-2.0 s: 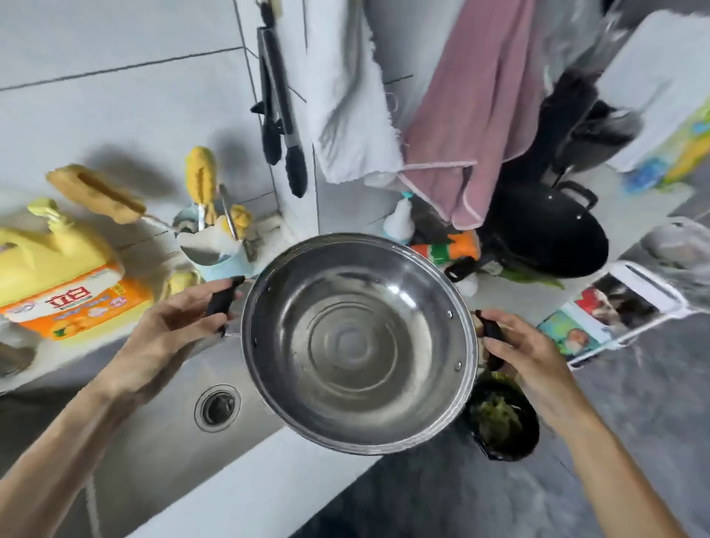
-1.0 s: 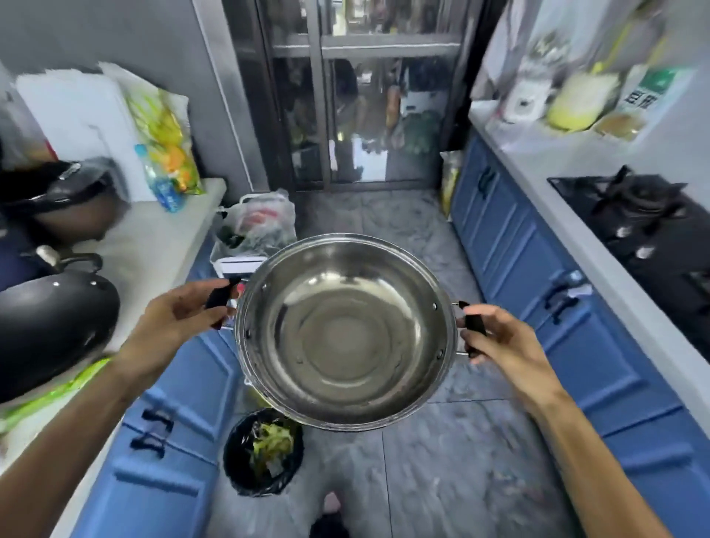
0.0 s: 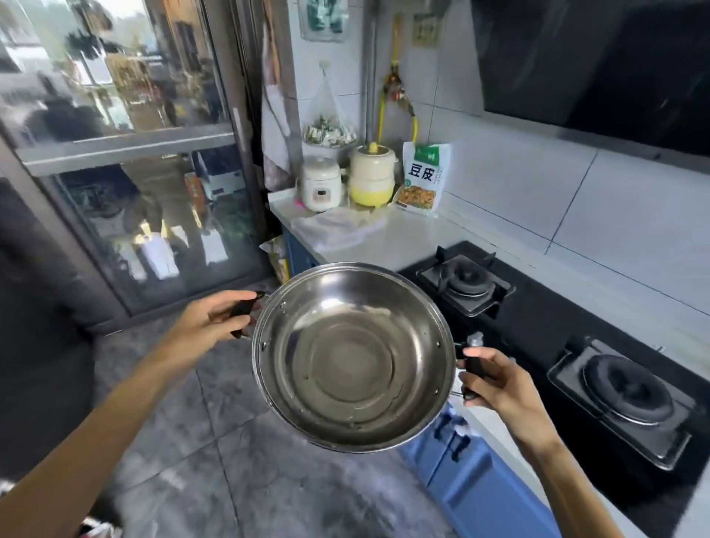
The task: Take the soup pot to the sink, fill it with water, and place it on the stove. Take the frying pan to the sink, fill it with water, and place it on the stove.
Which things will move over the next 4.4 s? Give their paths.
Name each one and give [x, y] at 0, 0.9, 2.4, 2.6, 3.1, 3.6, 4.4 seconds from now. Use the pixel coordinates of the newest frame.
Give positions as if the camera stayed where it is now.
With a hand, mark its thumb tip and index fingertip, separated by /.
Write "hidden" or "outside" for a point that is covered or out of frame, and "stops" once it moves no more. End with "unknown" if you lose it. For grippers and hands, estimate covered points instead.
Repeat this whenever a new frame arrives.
stainless steel soup pot with two black handles: [353, 356] [365, 234] [365, 218] [365, 218] [365, 218] hidden hidden
left hand: [247, 323]/[257, 299] [324, 221]/[330, 212] [355, 193]/[357, 191] [351, 181]/[352, 180] [391, 212]/[400, 211] [462, 395]/[501, 404] unknown
right hand: [462, 377]/[462, 357] [414, 263]/[418, 253] [409, 231]/[419, 230] [405, 214]/[419, 214] [421, 274]/[443, 278] outside unknown

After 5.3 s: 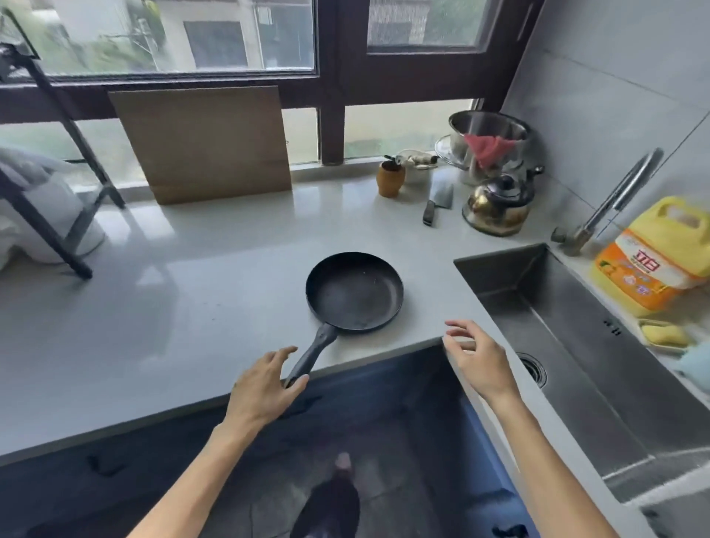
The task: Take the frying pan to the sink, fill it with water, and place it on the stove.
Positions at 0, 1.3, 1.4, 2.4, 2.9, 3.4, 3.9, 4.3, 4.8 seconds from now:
black frying pan: [354, 292] [372, 271] [394, 262] [550, 355] [548, 379] [545, 382] [544, 389] [545, 385] [557, 378]
left hand: [309, 373]/[298, 346] [307, 334]/[317, 312] [318, 314]/[331, 291] [494, 304]/[502, 303] [492, 326]/[500, 328] [554, 267]/[553, 256] [557, 239]/[558, 241] [545, 248]/[542, 244] [490, 325]/[501, 326]
right hand: [446, 339]/[444, 325] [425, 275]/[418, 260] [447, 272]/[442, 257] [555, 401]/[577, 388] [550, 420]/[572, 413] [544, 426]/[571, 400] [546, 427]/[569, 418] [546, 423]/[570, 410] [571, 432]/[584, 415]

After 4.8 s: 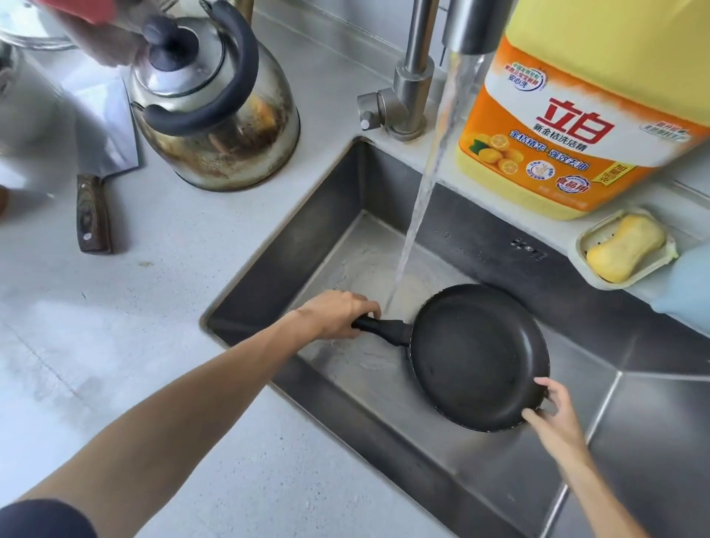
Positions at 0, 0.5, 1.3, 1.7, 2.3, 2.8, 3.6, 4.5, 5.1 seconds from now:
black frying pan: [479, 357] [458, 339] [414, 319] [398, 311] [409, 267] [426, 261] [410, 276] [479, 338] [475, 363]
left hand: [356, 328]/[372, 315] [308, 309]/[328, 296] [224, 309]/[239, 282] [210, 314]/[236, 278] [213, 287]/[232, 251] [225, 276]/[232, 253] [212, 299]/[231, 263] [312, 289]/[343, 274] [352, 308]/[373, 305]
right hand: [524, 418]/[531, 381] [513, 402]/[526, 360] [494, 353]/[497, 304] [494, 342]/[484, 292] [506, 318]/[499, 281] [520, 313]/[516, 280] [524, 305]/[512, 255] [562, 399]/[556, 349] [526, 418]/[525, 377]

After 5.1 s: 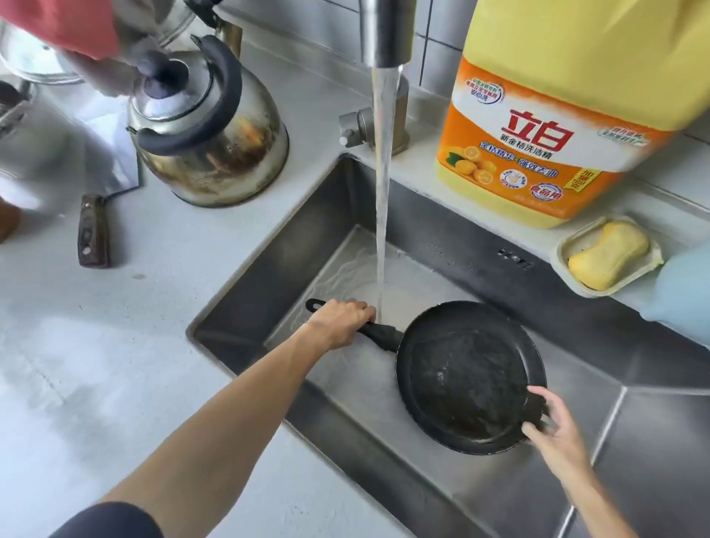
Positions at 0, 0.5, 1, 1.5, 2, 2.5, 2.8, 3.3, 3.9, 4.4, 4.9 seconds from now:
black frying pan: [470, 377] [470, 383] [469, 380] [470, 379] [474, 381] [482, 375] [524, 293] [608, 247] [612, 365] outside outside
left hand: [345, 321]/[367, 318] [343, 158]/[335, 145] [340, 147]/[357, 161] [368, 325]/[373, 294] [341, 326]/[362, 321] [277, 308]/[307, 288] [240, 262]/[263, 226] [245, 222]/[254, 188] [259, 274]/[293, 224] [365, 357]/[419, 296] [416, 299]/[493, 264]
right hand: [527, 437]/[524, 393] [523, 440]/[521, 399] [525, 438]/[524, 395] [523, 432]/[524, 395] [542, 444]/[541, 398] [586, 462]/[599, 394] [638, 403]/[701, 349] outside outside outside outside

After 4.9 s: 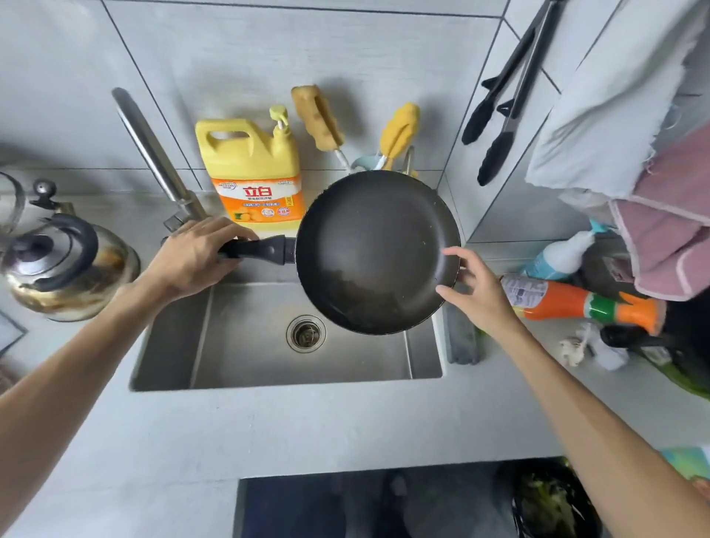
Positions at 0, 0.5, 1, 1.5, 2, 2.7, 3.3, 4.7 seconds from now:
black frying pan: [378, 252] [354, 215] [353, 212] [416, 310] outside hidden hidden hidden
left hand: [236, 262]/[250, 236] [194, 248]/[199, 232] [197, 244]/[198, 223] [269, 285]/[281, 261] [602, 417]/[623, 390] outside unknown
right hand: [440, 292]/[441, 254] [420, 251]/[430, 225] [429, 242]/[424, 211] [501, 348]/[502, 312] outside unknown

